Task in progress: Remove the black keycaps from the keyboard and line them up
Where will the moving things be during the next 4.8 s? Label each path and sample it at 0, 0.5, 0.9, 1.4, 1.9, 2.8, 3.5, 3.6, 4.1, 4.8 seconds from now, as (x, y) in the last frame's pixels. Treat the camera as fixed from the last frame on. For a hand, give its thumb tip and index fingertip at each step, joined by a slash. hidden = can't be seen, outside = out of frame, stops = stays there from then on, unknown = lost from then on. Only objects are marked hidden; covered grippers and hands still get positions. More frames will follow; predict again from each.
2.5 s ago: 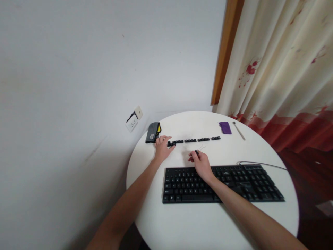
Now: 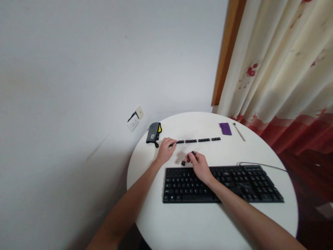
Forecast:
wire keycap puller: (193, 153) (199, 150) (198, 151) (199, 151) (199, 151) (199, 152) (199, 151) (199, 152) (188, 161) (189, 161)
black keycap: (183, 163) (189, 156) (190, 158) (188, 152) (178, 145) stops
left hand: (175, 143)/(178, 143) (190, 158)/(190, 154) (191, 160)/(193, 158) (188, 154)/(189, 151) (179, 148)/(179, 146) (177, 146)/(173, 137) (177, 146)/(173, 137) (176, 144)/(173, 137) (186, 155)/(187, 157) (186, 155)/(187, 156)
right hand: (189, 152)/(186, 159) (195, 148)/(192, 153) (195, 150)/(192, 156) (196, 149)/(192, 155) (195, 149)/(192, 155) (194, 150)/(191, 155) (194, 150)/(191, 156) (194, 149)/(191, 155) (185, 163)/(183, 166) (186, 161)/(186, 170)

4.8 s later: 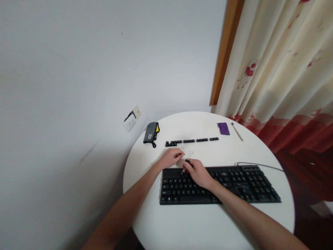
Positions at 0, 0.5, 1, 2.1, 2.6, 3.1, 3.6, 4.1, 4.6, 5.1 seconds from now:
wire keycap puller: (187, 161) (203, 150) (206, 149) (204, 152) (204, 152) (204, 152) (203, 153) (190, 167) (192, 161) (204, 151)
black keycap: hidden (193, 157) (197, 156) (179, 145) stops
left hand: (184, 155)/(185, 157) (194, 161)/(195, 157) (197, 159)/(201, 158) (180, 148)/(180, 145) (179, 147)/(178, 138) (178, 146)/(177, 137) (178, 147)/(176, 134) (187, 168)/(186, 168) (186, 167)/(186, 168) (196, 161)/(196, 158)
right hand: (184, 162)/(184, 171) (200, 149)/(196, 155) (202, 148)/(198, 152) (201, 150)/(197, 156) (200, 150)/(197, 156) (200, 150)/(196, 157) (199, 152)/(195, 157) (187, 169)/(185, 173) (189, 162)/(189, 171) (202, 149)/(198, 156)

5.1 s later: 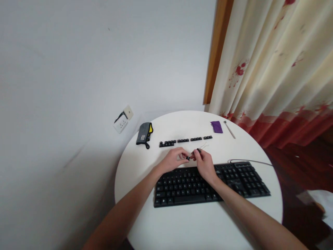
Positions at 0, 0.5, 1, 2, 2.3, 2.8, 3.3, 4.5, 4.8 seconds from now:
wire keycap puller: (198, 150) (198, 150) (198, 150) (197, 152) (197, 152) (196, 152) (196, 153) (188, 159) (199, 148)
black keycap: (188, 158) (189, 159) (177, 143) (175, 144) stops
left hand: (190, 161)/(190, 157) (190, 162)/(193, 159) (179, 146)/(179, 143) (177, 147)/(175, 138) (176, 147)/(175, 138) (175, 146)/(175, 138) (175, 145)/(175, 138) (182, 169)/(182, 169) (187, 155)/(189, 155)
right hand: (195, 149)/(192, 155) (195, 149)/(192, 156) (194, 149)/(191, 156) (194, 150)/(191, 157) (194, 150)/(191, 157) (193, 151)/(190, 157) (192, 152)/(189, 158) (185, 160)/(186, 170) (197, 148)/(194, 155)

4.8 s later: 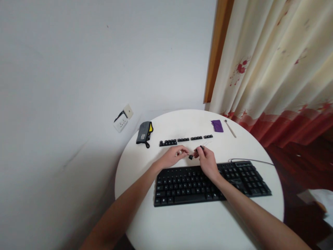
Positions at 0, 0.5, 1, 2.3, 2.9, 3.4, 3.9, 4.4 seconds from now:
wire keycap puller: (200, 147) (199, 148) (199, 148) (190, 145) (185, 144) (182, 142) stops
black keycap: (190, 157) (188, 155) (189, 156) (183, 148) (181, 147) (179, 143) stops
left hand: (188, 155)/(189, 154) (191, 158)/(192, 155) (190, 158)/(194, 157) (174, 142)/(176, 142) (160, 133)/(165, 138) (160, 133)/(165, 138) (162, 134)/(166, 140) (163, 135)/(167, 141)
right hand: (198, 147)/(195, 154) (196, 148)/(193, 152) (197, 148)/(192, 152) (184, 150)/(185, 150) (184, 148)/(185, 148) (181, 146)/(183, 146) stops

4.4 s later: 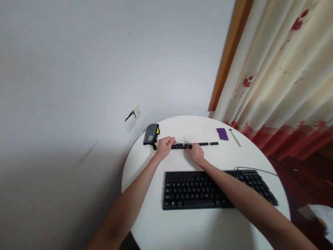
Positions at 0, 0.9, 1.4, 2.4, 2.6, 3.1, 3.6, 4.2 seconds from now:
wire keycap puller: (189, 146) (205, 164) (201, 166) (209, 157) (209, 157) (211, 156) (207, 164) (208, 159)
left hand: (174, 138)/(176, 144) (195, 174)/(194, 173) (194, 173)/(192, 172) (201, 167)/(203, 167) (201, 167)/(202, 167) (202, 166)/(204, 162) (200, 167)/(197, 165) (180, 142)/(182, 150)
right hand: (188, 149)/(188, 149) (200, 165)/(199, 169) (198, 168)/(197, 175) (205, 156)/(201, 162) (205, 157)/(203, 163) (208, 157)/(202, 156) (199, 165)/(198, 164) (204, 161)/(204, 159)

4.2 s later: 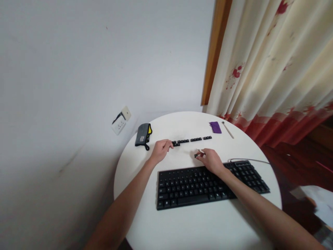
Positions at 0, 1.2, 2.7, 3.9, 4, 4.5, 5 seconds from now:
wire keycap puller: (201, 154) (185, 143) (198, 160) (204, 152) (204, 152) (204, 153) (206, 154)
black keycap: (196, 156) (181, 145) stops
left hand: (171, 140)/(173, 149) (169, 139)/(172, 147) (190, 169)/(190, 168) (195, 167)/(193, 163) (194, 164)/(194, 162) (195, 164)/(199, 165) (195, 162)/(197, 161)
right hand: (197, 157)/(197, 155) (184, 147)/(186, 147) (194, 162)/(195, 167) (200, 153)/(197, 160) (200, 152)/(196, 157) stops

